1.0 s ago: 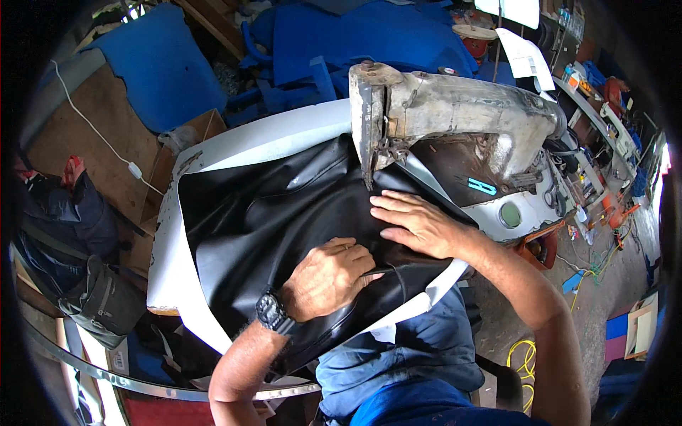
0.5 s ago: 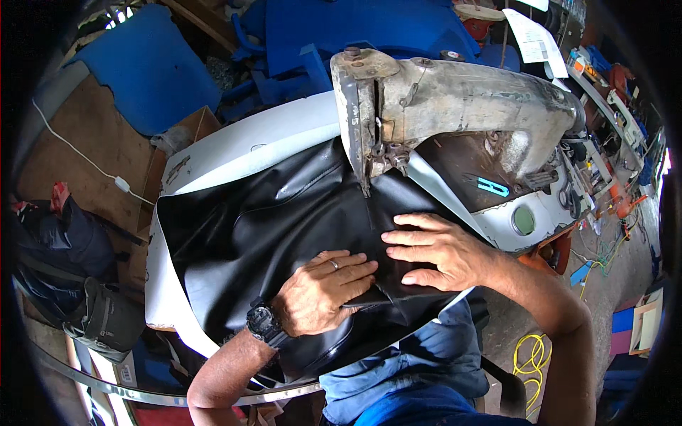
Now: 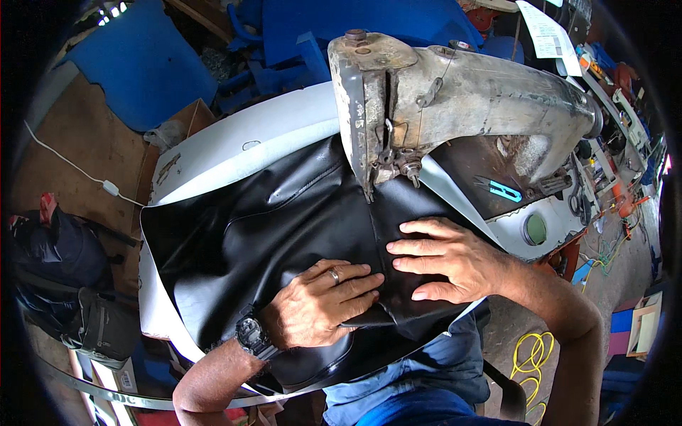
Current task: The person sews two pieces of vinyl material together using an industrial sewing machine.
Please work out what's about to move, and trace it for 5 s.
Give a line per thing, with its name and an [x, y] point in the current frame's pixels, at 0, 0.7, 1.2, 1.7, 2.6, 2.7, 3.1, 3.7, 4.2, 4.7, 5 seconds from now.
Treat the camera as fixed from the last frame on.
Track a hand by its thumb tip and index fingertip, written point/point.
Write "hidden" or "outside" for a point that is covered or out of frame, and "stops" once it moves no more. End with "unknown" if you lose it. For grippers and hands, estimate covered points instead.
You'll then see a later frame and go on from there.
black vinyl piece with white backing: [304, 256] [306, 250] [304, 245] [305, 240] [307, 242] [303, 244] [305, 244] [313, 241] stops
left hand: [361, 319]/[374, 296] [364, 312]/[374, 285] [362, 299]/[377, 271] [362, 286]/[374, 256] [368, 257]/[371, 237] [368, 255]/[371, 235] [368, 252]/[369, 228] [369, 253]/[370, 231] [366, 250]/[367, 230] [365, 251]/[365, 231] [362, 255]/[360, 234]
right hand: [414, 300]/[400, 265] [414, 283]/[398, 251] [411, 267]/[402, 237] [407, 252]/[398, 224] [407, 216]/[401, 198] [427, 211]/[421, 193] [593, 93]/[599, 107] [599, 135]/[586, 127] [596, 123]/[584, 117] [595, 125]/[585, 117] [582, 86]/[572, 92]

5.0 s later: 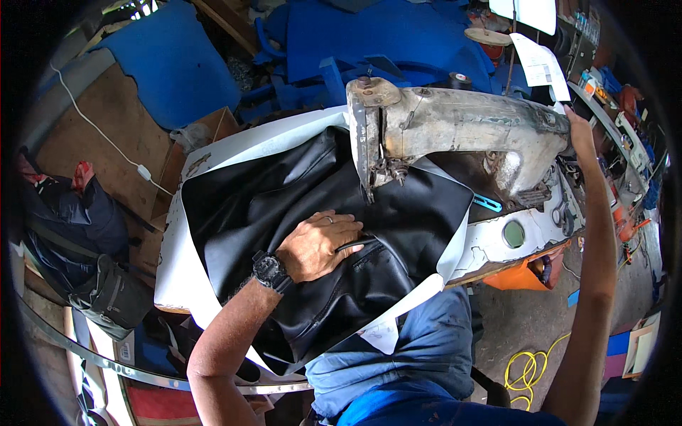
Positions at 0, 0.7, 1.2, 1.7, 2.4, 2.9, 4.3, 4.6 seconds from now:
black vinyl piece with white backing: [317, 236] [287, 261] [282, 264] [280, 277] [271, 282] [260, 288] [272, 272] [245, 281]
light blue thread snips: [486, 202] [486, 202] [486, 202] [475, 197] [450, 200] [311, 258] [389, 315] [393, 274]
left hand: [358, 249]/[358, 233] [304, 300]/[307, 281] [273, 315]/[279, 300] [322, 230]/[327, 214] [258, 252]/[247, 230] [307, 245]/[305, 246] [349, 237]/[375, 231] [247, 283]/[243, 275]
right hand: [567, 109]/[559, 116] [561, 106]/[556, 117] [562, 111]/[564, 113] [473, 201]/[470, 186] [447, 185]/[444, 188] [316, 263]/[309, 251] [379, 318]/[384, 306] [388, 282]/[387, 263]

